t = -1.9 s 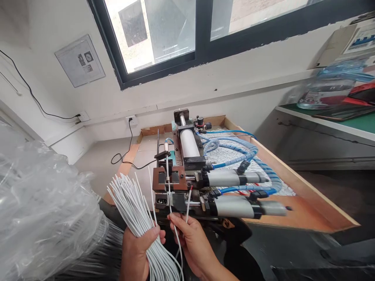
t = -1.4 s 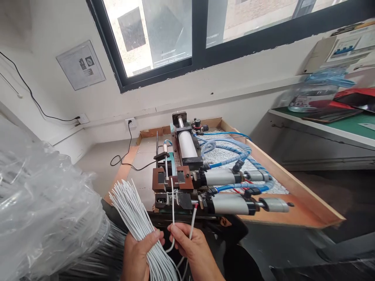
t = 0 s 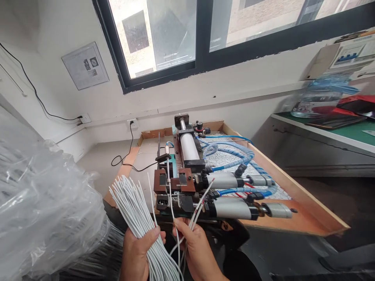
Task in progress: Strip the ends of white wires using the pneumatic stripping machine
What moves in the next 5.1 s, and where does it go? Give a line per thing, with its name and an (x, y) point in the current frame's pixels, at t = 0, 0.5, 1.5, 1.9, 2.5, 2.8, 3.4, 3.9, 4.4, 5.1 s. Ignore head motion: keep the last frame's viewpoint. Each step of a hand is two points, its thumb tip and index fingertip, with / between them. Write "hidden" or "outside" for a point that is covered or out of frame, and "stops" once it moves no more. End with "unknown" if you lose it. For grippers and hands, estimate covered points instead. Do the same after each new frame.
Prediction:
large bundle of white wires: (139, 222) (146, 227) (142, 226) (142, 226) (142, 224) (142, 225) (142, 225) (144, 226) (140, 228) (140, 224)
bunch of stripped white wires: (190, 229) (186, 232) (191, 234) (185, 228) (189, 227) (185, 225) (188, 226) (187, 233) (186, 232) (194, 239)
left hand: (160, 226)/(154, 223) (168, 240)/(164, 242) (162, 236)/(158, 232) (163, 234)/(158, 233) (162, 232)/(157, 230) (163, 235)/(158, 231) (162, 232)/(157, 228) (162, 236)/(159, 233) (161, 239)/(157, 236) (158, 228)/(154, 221)
right hand: (175, 218)/(177, 233) (168, 223)/(164, 232) (172, 225)/(168, 232) (168, 221)/(164, 228) (174, 213)/(170, 219) (171, 213)/(168, 222) (173, 212)/(173, 224) (170, 221)/(169, 231) (171, 222)/(168, 230) (173, 226)/(171, 232)

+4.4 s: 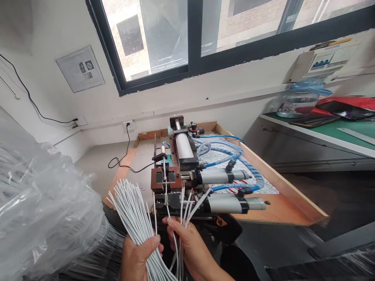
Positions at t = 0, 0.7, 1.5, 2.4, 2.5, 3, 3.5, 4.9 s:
large bundle of white wires: (139, 226) (138, 223) (136, 220) (143, 221) (142, 222) (145, 222) (140, 224) (143, 225)
bunch of stripped white wires: (183, 227) (190, 234) (188, 229) (185, 229) (186, 228) (176, 222) (185, 226) (177, 225)
left hand: (159, 236)/(155, 234) (156, 225)/(152, 220) (156, 223)/(151, 217) (164, 229)/(160, 225) (160, 227)/(157, 225) (166, 230)/(161, 222) (157, 227)/(151, 222) (163, 237)/(160, 231)
right hand: (168, 219)/(165, 227) (170, 223)/(169, 229) (174, 219)/(173, 230) (169, 219)/(166, 229) (171, 218)/(170, 230) (162, 218)/(162, 226) (171, 218)/(171, 229) (163, 224)/(162, 234)

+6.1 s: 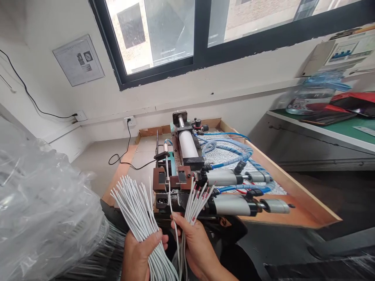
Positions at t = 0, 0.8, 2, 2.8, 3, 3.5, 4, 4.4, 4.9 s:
bunch of stripped white wires: (189, 222) (190, 224) (180, 226) (192, 229) (181, 229) (187, 221) (187, 231) (188, 226) (191, 232)
left hand: (161, 230)/(157, 228) (162, 231)/(156, 226) (165, 236)/(163, 225) (164, 234)/(159, 230) (166, 237)/(164, 226) (163, 232)/(158, 228) (166, 236)/(164, 230) (164, 233)/(158, 229) (163, 234)/(162, 232)
right hand: (174, 212)/(174, 224) (174, 215)/(175, 228) (165, 223)/(163, 230) (174, 221)/(174, 228) (166, 230)/(165, 235) (172, 214)/(173, 223) (171, 224)/(171, 229) (173, 218)/(174, 226) (174, 223)/(174, 229)

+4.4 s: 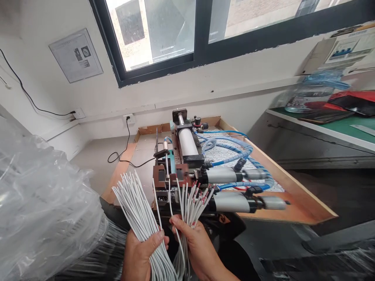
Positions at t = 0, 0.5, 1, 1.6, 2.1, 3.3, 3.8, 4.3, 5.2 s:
large bundle of white wires: (143, 222) (143, 223) (143, 224) (143, 225) (142, 225) (144, 225) (145, 232) (149, 234) (142, 229)
bunch of stripped white wires: (188, 223) (190, 229) (182, 224) (188, 225) (190, 228) (188, 228) (225, 264) outside hidden
left hand: (164, 230)/(158, 226) (163, 231)/(162, 230) (167, 237)/(163, 223) (167, 239)/(161, 232) (162, 231)/(158, 227) (164, 237)/(158, 234) (165, 241)/(158, 237) (167, 237)/(161, 232) (159, 233)/(156, 228)
right hand: (173, 216)/(173, 224) (174, 220)/(174, 226) (167, 221)/(166, 226) (172, 217)/(172, 224) (174, 219)/(174, 228) (171, 224)/(172, 232) (244, 216)/(240, 210) (219, 248)/(211, 231) (168, 236)/(163, 249)

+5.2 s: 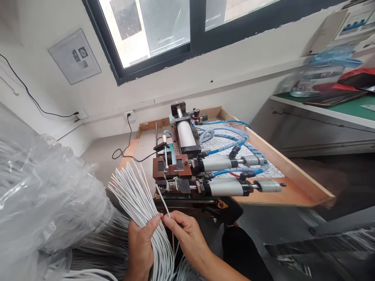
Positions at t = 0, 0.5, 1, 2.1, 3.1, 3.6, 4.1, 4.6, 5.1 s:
large bundle of white wires: (143, 212) (141, 203) (140, 204) (146, 214) (145, 212) (146, 217) (144, 218) (145, 217) (145, 215)
bunch of stripped white wires: (168, 214) (171, 199) (169, 199) (182, 213) (189, 212) (178, 210) (190, 216) (189, 219) (183, 208)
left hand: (158, 215)/(156, 211) (157, 206)/(154, 206) (160, 209)/(155, 207) (165, 223)/(160, 218) (160, 217)/(159, 217) (163, 223)/(161, 220) (161, 220)/(158, 220) (163, 225)/(161, 221) (164, 219)/(159, 218)
right hand: (166, 218)/(163, 229) (171, 195)/(166, 210) (168, 193)/(163, 204) (166, 206)/(165, 212) (171, 203)/(170, 215) (165, 201)/(162, 209) (171, 211)/(169, 220) (169, 212)/(168, 219) (167, 205)/(166, 211)

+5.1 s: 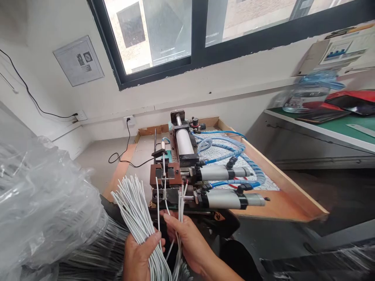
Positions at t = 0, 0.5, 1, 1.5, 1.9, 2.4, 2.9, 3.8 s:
bunch of stripped white wires: (180, 219) (187, 220) (179, 223) (179, 216) (185, 224) (174, 222) (187, 229) (178, 224)

